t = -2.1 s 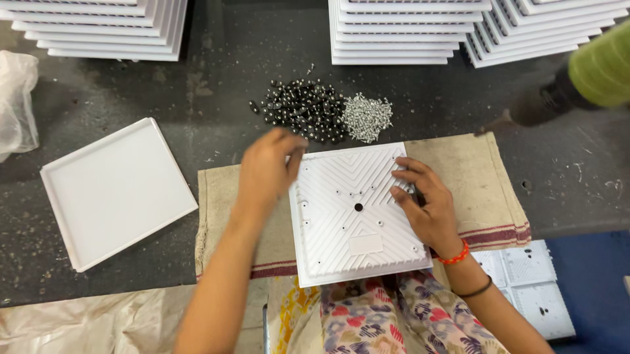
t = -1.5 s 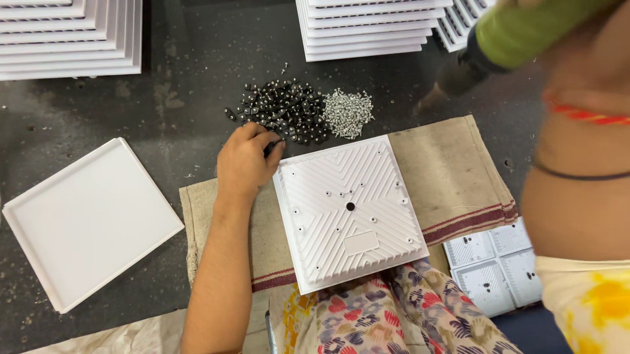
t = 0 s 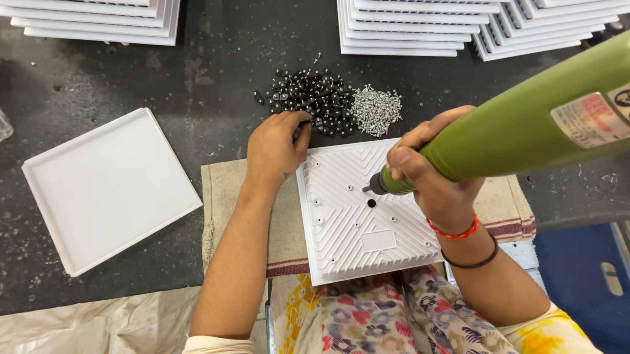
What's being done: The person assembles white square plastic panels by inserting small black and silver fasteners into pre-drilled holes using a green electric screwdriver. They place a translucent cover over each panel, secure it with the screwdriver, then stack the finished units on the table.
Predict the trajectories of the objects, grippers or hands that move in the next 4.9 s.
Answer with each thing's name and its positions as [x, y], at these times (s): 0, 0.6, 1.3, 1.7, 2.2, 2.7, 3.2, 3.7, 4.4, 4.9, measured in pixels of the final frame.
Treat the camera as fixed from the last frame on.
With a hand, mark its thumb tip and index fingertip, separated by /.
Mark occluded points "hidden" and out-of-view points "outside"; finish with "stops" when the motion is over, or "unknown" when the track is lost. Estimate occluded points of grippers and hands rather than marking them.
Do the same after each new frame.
white ribbed square panel: [370, 210] [370, 210] [370, 210] [370, 210] [370, 210] [370, 210] [368, 212] [365, 211] [382, 213] [398, 245]
green electric screwdriver: [517, 128] [544, 134] [565, 141] [552, 134] [536, 125] [532, 114] [525, 122] [503, 116] outside [610, 100]
small black plastic fastener: hidden [308, 137] [369, 187] [369, 188] [366, 188] [368, 188] [363, 190] [363, 190] [368, 175] hidden
left hand: [306, 127]/[308, 118] [320, 129]/[321, 120] [366, 192]/[365, 185] [357, 200]/[366, 189] [357, 197]/[363, 190] [357, 198]/[363, 189] [330, 188]/[337, 170] [325, 188]/[336, 166] [315, 251]/[340, 219] [323, 206]/[341, 178]
right hand: [401, 151]/[429, 138] [461, 142]/[495, 124] [464, 148]/[501, 129] [438, 145]/[472, 134] [410, 148]/[440, 133] [403, 147]/[432, 129] [406, 145]/[433, 134] [385, 148]/[411, 132] outside [482, 243]/[473, 192]

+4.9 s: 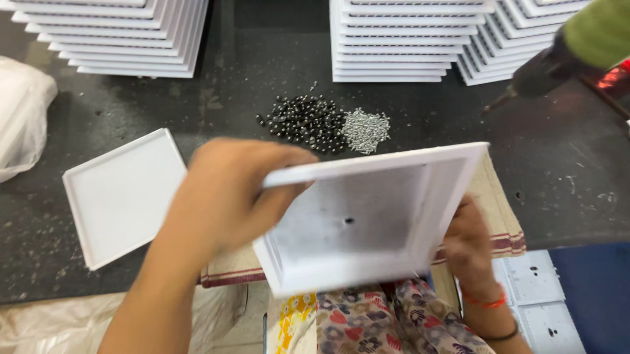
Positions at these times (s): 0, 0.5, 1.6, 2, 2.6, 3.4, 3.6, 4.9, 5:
white ribbed square panel: [359, 221] [319, 212] [319, 212] [319, 212] [319, 212] [322, 185] [319, 178] [341, 218] [326, 224]
translucent white square cover: [123, 195] [123, 195] [329, 211] [367, 259] [406, 243] [353, 205] [344, 209] [320, 231] [306, 232]
left hand: [299, 187]/[315, 166] [244, 218]/[237, 208] [237, 285]/[257, 265] [306, 310]/[300, 288] [360, 291]/[349, 262] [239, 210]/[259, 180] [240, 208]/[264, 177] [278, 248]/[260, 206] [256, 272]/[236, 220]
right hand: [451, 237]/[448, 194] [414, 214]/[418, 203] [371, 258]/[374, 212] [391, 240]/[392, 203] [454, 228]/[444, 210] [382, 182]/[396, 149] [353, 202]/[374, 160] [380, 279]/[393, 244] [381, 279]/[401, 242]

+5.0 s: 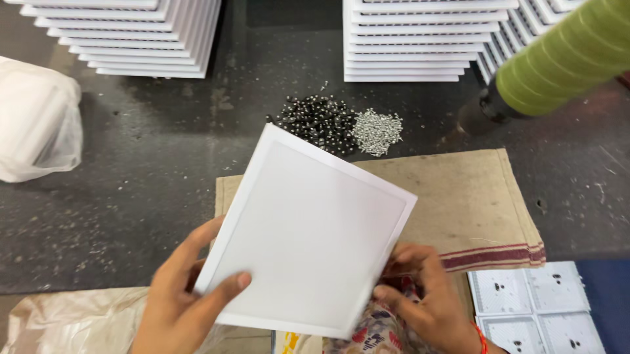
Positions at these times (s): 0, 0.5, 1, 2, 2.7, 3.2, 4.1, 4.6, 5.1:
white ribbed square panel: [307, 234] [369, 252] [376, 222] [354, 161] [333, 161] [333, 165] [346, 178] [335, 178] [321, 180]
green electric screwdriver: [561, 61] [561, 61] [561, 61] [561, 61] [561, 61] [561, 61] [586, 88] [575, 157] [567, 138]
small black plastic fastener: hidden [342, 219] [346, 211] [340, 176] [343, 175] [342, 175] hidden hidden hidden
left hand: [246, 276]/[229, 222] [325, 271]/[299, 206] [323, 239]/[326, 223] [330, 212]/[325, 192] [332, 216]/[329, 188] [334, 215]/[330, 185] [334, 215]/[328, 184] [338, 214]/[329, 185] [338, 210]/[328, 182]
right hand: [375, 287]/[398, 249] [437, 243]/[405, 222] [431, 218]/[417, 195] [454, 161]/[454, 144] [393, 212]/[370, 205] [416, 203]/[378, 208] [593, 82]/outside [573, 165]/[621, 106] [512, 153]/[583, 70]

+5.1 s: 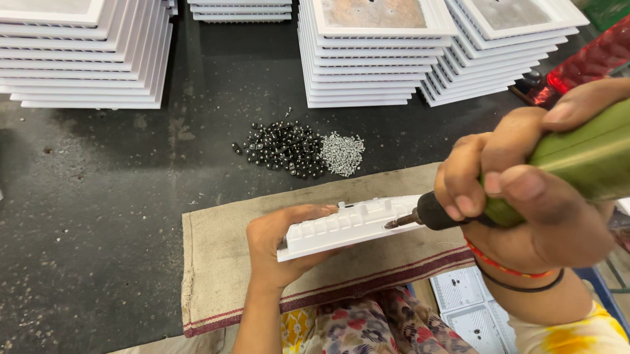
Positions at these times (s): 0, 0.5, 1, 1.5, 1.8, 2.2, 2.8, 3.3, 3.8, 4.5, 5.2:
white ribbed square panel: [364, 224] [362, 219] [376, 253] [373, 222] [376, 242] [395, 244] [394, 246] [392, 246] [379, 248] [367, 246] [391, 237]
green electric screwdriver: [561, 167] [585, 133] [612, 48] [612, 48] [612, 48] [612, 48] [612, 48] [612, 48] [612, 48] [612, 48] [566, 103]
left hand: [337, 240]/[325, 213] [349, 233]/[333, 206] [318, 277]/[301, 246] [315, 258]/[278, 225] [356, 283]/[339, 236] [360, 277]/[346, 244] [358, 272]/[339, 245] [359, 274]/[340, 244] [366, 275]/[347, 243] [357, 265]/[345, 236] [357, 264]/[343, 234]
right hand: [517, 181]/[567, 114] [481, 171]/[526, 111] [587, 227]/[605, 146] [441, 267]/[448, 220] [437, 250]/[408, 212] [465, 153]/[453, 154] [368, 152]/[367, 147] [374, 152]/[374, 148] [442, 255]/[430, 244] [413, 250]/[405, 244] [556, 107]/[547, 93]

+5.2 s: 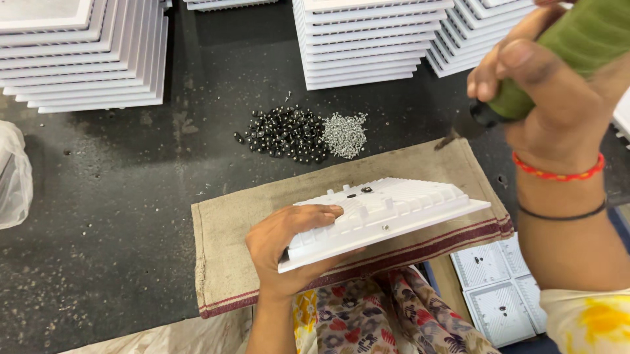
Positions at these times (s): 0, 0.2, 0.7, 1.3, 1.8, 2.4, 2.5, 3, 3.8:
white ribbed square panel: [379, 218] [376, 216] [361, 214] [351, 208] [388, 226] [477, 268] [510, 290] outside outside
green electric screwdriver: [561, 59] [563, 135] [547, 173] [558, 114] [573, 114] [583, 81] stops
small black plastic fastener: [366, 190] [362, 187] [359, 186] [366, 192] [374, 199] [463, 217] [506, 242] outside outside
left hand: [345, 247]/[329, 218] [342, 246]/[327, 216] [353, 238]/[329, 209] [349, 220]/[326, 193] [354, 248]/[336, 221] [340, 307]/[351, 284] [364, 301]/[374, 277] [405, 252]/[391, 224] [301, 243]/[280, 220]
right hand: [547, 65]/[540, 50] [604, 141]/[586, 111] [594, 179]/[583, 115] [483, 146]/[533, 81] [590, 86]/[578, 37] [538, 279]/[519, 217] [540, 302]/[513, 246] outside [625, 127]/outside

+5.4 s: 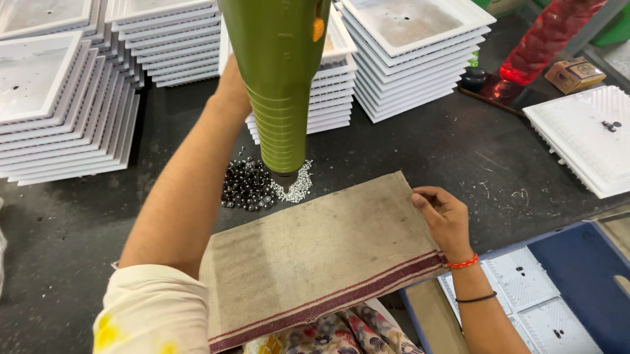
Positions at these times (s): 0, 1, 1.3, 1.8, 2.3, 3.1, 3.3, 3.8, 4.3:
green electric screwdriver: [279, 69] [445, 118] [417, 146] [394, 156] [385, 148] [383, 142] [404, 158] [418, 170] [416, 161]
white ribbed square panel: [330, 34] [263, 289] [300, 266] [276, 263] [278, 264] [265, 261] stops
left hand: [292, 59]/[288, 49] [266, 348]/[259, 331] [318, 328]/[328, 322] [268, 314]/[265, 296] [290, 330]/[252, 258] [197, 196]/[195, 182] [199, 198]/[194, 182] [191, 206]/[188, 194] [236, 217]/[234, 213]
right hand: [413, 192]/[412, 187] [410, 115]/[410, 106] [335, 160]/[341, 137] [289, 207]/[298, 196] [279, 209]/[287, 198] [276, 205]/[283, 191] [304, 200]/[312, 187] [326, 202]/[335, 190] [313, 202]/[323, 190]

